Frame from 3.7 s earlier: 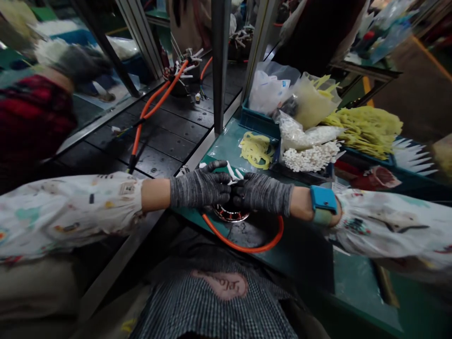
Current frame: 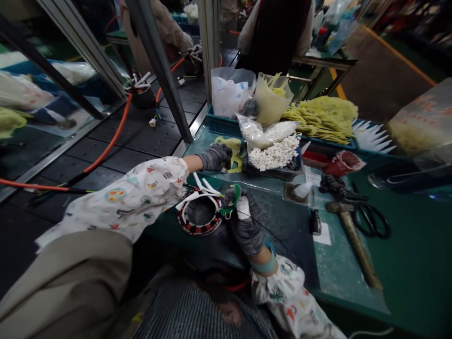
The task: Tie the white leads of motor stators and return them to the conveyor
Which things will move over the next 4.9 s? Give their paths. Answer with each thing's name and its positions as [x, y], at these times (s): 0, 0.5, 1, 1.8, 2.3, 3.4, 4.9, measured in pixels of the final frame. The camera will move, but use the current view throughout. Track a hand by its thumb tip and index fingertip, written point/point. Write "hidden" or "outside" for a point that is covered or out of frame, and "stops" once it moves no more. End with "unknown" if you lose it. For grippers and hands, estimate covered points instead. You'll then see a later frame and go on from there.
motor stator with orange cable: [201, 213] [202, 213] [204, 214] [203, 217] [213, 229] [219, 232] [218, 203]
yellow curved insulation piece: [230, 151] [203, 166] [213, 225] hidden hidden hidden hidden
left hand: [227, 171]/[226, 168] [193, 173]/[200, 163] [210, 234]/[218, 219] [199, 234]/[209, 191] [208, 254]/[214, 211] [223, 266]/[205, 219] unknown

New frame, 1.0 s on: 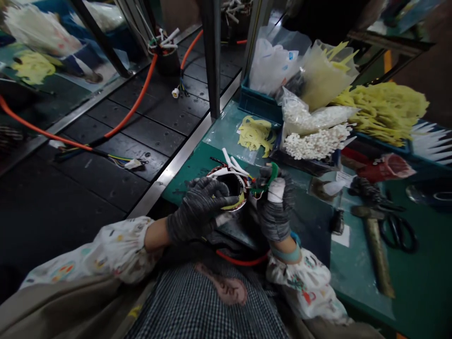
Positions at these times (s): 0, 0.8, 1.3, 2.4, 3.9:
motor stator with orange cable: [227, 191] [226, 194] [234, 208] [242, 211] [242, 184]
left hand: [230, 212]/[240, 199] [221, 209]/[237, 170] [227, 229]/[241, 190] [244, 243]/[235, 196] unknown
right hand: [263, 181]/[253, 167] [221, 208]/[216, 202] [224, 230]/[214, 221] [245, 227]/[239, 212] [257, 190]/[255, 172]

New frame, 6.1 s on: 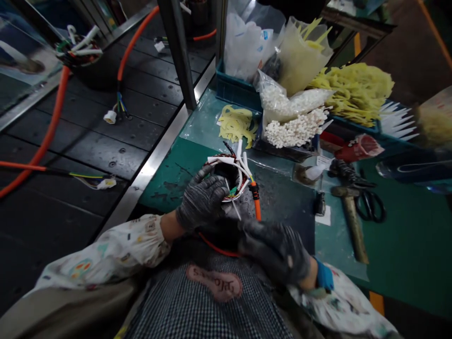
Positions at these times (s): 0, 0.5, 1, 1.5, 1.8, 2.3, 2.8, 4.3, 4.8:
white tie cord: [237, 210] [229, 179] [242, 194] [236, 196] [234, 194] [230, 185] hidden hidden [243, 217]
left hand: [231, 200]/[230, 194] [234, 197]/[235, 193] [232, 196]/[239, 189] [232, 197]/[231, 196] [233, 199]/[238, 191] [235, 193]/[235, 193] [203, 191]/[224, 197] [223, 200]/[220, 197] [228, 203]/[222, 196]
right hand: [240, 231]/[233, 219] [228, 180]/[228, 180] [234, 183]/[226, 187] [233, 183]/[230, 180] [232, 205]/[229, 203] [226, 167]/[221, 169] [228, 175]/[226, 154] unknown

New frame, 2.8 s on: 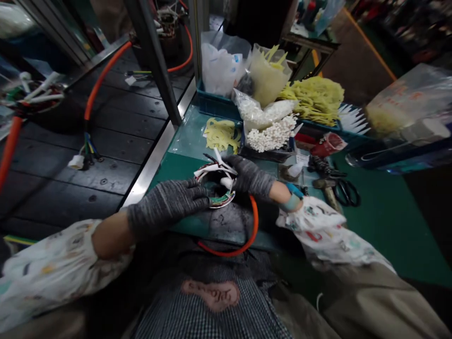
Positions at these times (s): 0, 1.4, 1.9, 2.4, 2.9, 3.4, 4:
white tie cord: hidden hidden [238, 220] [232, 198] [227, 178] [229, 181] [227, 187]
left hand: [198, 201]/[219, 203] [218, 207]/[215, 205] [222, 209]/[216, 203] [220, 213]/[218, 204] [221, 210]/[219, 205] stops

